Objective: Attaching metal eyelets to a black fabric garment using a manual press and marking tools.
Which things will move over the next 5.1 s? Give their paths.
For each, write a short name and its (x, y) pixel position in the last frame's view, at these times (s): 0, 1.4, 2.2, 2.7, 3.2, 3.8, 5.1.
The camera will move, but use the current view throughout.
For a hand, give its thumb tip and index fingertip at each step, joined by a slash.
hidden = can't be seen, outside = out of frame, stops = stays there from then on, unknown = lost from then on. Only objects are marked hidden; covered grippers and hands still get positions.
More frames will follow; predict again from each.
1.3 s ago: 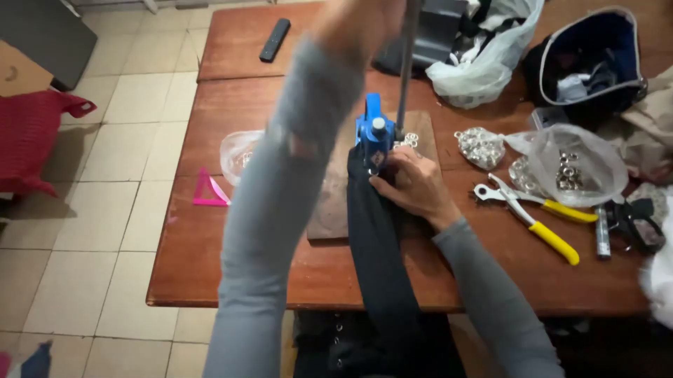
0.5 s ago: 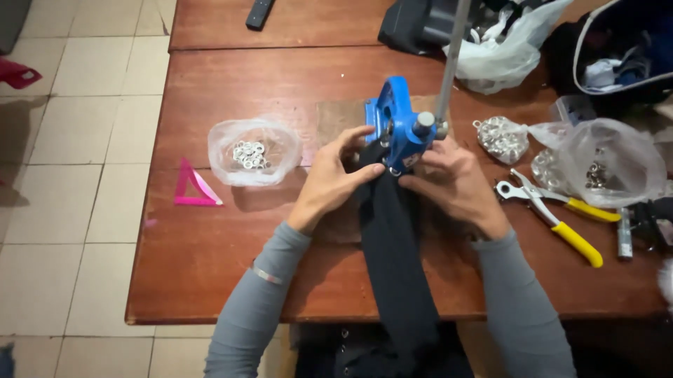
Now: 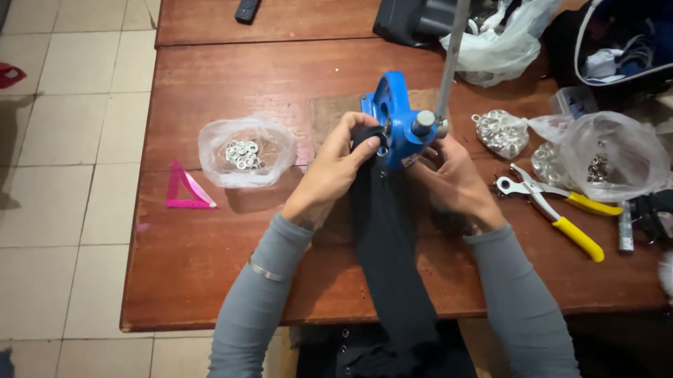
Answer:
black fabric garment: (393, 257) (407, 278) (412, 271) (410, 289) (409, 281) (410, 280) (407, 262)
left hand: (376, 141)/(375, 126) (386, 183)/(388, 147) (389, 176)/(369, 146) (409, 237)/(411, 227) (399, 233)/(405, 221) (373, 178)/(371, 167) (355, 132)/(346, 120)
right hand: (405, 160)/(411, 122) (506, 114)/(510, 106) (572, 160)/(571, 154) (427, 170)/(430, 155) (408, 183)/(409, 167) (415, 174)/(410, 167) (424, 129)/(427, 117)

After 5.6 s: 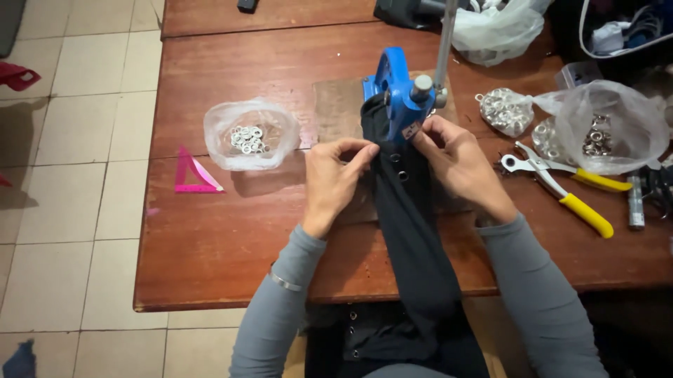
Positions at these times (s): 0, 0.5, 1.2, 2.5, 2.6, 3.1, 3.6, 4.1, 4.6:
black fabric garment: (414, 244) (403, 234) (396, 235) (399, 237) (398, 235) (402, 230) (398, 232) stops
left hand: (374, 145)/(372, 143) (368, 91)/(364, 98) (365, 92)/(363, 93) (365, 124)/(356, 132) (367, 125)/(358, 131) (392, 148)/(377, 125) (386, 148)/(385, 135) (378, 138)/(381, 128) (398, 153)/(396, 132)
right hand: (414, 136)/(416, 143) (429, 91)/(431, 79) (409, 133)/(409, 125) (417, 109)/(428, 98) (417, 110)/(428, 101) (411, 111)/(424, 98) (413, 116)/(425, 95) (399, 152)/(407, 134) (404, 153)/(403, 134)

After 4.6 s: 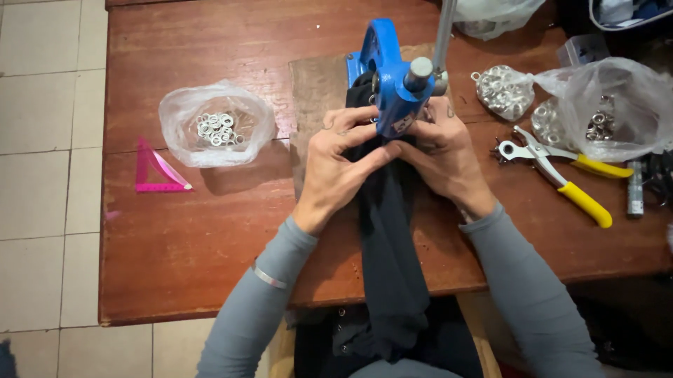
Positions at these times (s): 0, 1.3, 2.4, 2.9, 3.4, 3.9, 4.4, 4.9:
metal lever of blue eyelet press: (444, 34) (444, 34) (444, 34) (444, 34) (444, 34) (444, 34) (444, 34) (445, 107)
left hand: (388, 148)/(385, 123) (386, 145)/(384, 118) (387, 149)/(385, 121) (386, 146)/(382, 117) (385, 148)/(383, 118) (384, 148)/(383, 119) (377, 112)/(367, 45) outside
right hand: (394, 144)/(392, 124) (397, 145)/(398, 130) (453, 91)/(458, 85) (430, 114)/(431, 111) (398, 131)/(402, 122) (396, 137)/(391, 120) (392, 141)/(397, 124) (387, 155)/(394, 137)

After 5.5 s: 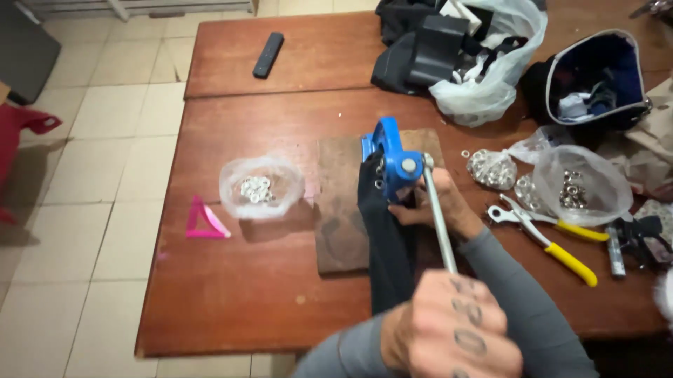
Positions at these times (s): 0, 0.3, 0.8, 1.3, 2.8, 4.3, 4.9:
black fabric garment: (390, 262) (390, 266) (389, 243) (398, 288) (386, 297) (407, 316) (421, 323)
metal lever of blue eyelet press: (441, 231) (446, 248) (450, 207) (443, 86) (435, 121) stops
left hand: (500, 363)/(472, 369) (465, 340)/(456, 337) (549, 332)/(512, 326) (400, 38)/(399, 39) (353, 228)/(354, 238) (413, 302)/(419, 299) (395, 285)/(394, 284)
right hand: (395, 207)/(403, 190) (394, 213)/(403, 195) (403, 207)/(414, 191) (423, 188)/(426, 183) (399, 236)/(404, 236) (426, 308)/(423, 302) (489, 286)/(491, 298)

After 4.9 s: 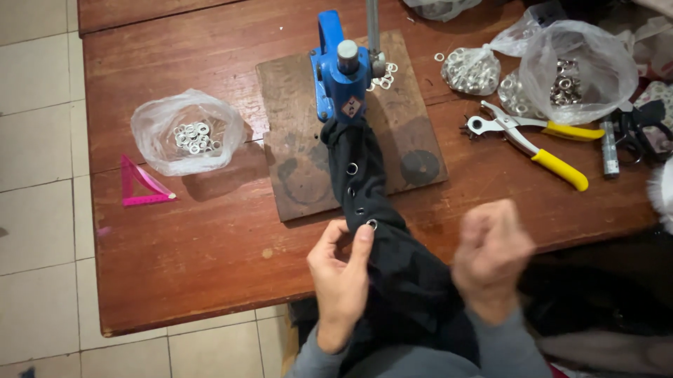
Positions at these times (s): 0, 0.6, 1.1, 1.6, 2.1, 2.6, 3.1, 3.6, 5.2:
black fabric garment: (402, 262) (395, 266) (398, 270) (407, 259) (354, 230) (274, 251) (263, 254) (280, 249) (402, 221)
left hand: (365, 230)/(365, 229) (327, 149)/(312, 125) (349, 171)/(341, 158) (362, 189)/(340, 175) (251, 120)/(264, 104) (106, 185)/(111, 162) (68, 186)/(57, 153) (122, 206)/(117, 168) outside
right hand: (467, 216)/(470, 228) (395, 249)/(400, 212) (431, 322)/(433, 306) (407, 187)/(389, 163) (364, 152)/(361, 135) (379, 279)/(374, 263) (368, 297)/(356, 297) (364, 274)/(360, 253) (565, 165)/(545, 146)

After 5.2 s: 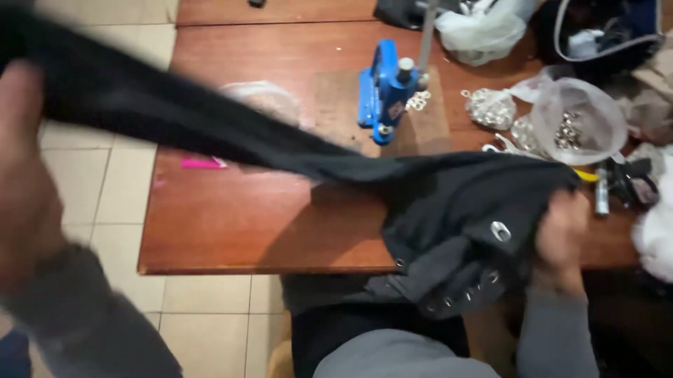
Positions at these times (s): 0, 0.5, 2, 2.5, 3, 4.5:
black fabric garment: (421, 200) (387, 185) (417, 217) (433, 198) (328, 229) (336, 229)
left hand: outside/(3, 66) (218, 192)/(224, 184) (541, 278)/(568, 255) unknown
right hand: (566, 182)/(550, 164) (511, 216)/(508, 202) (358, 326)/(350, 317) (359, 366)/(348, 353) outside (524, 210)/(535, 194)

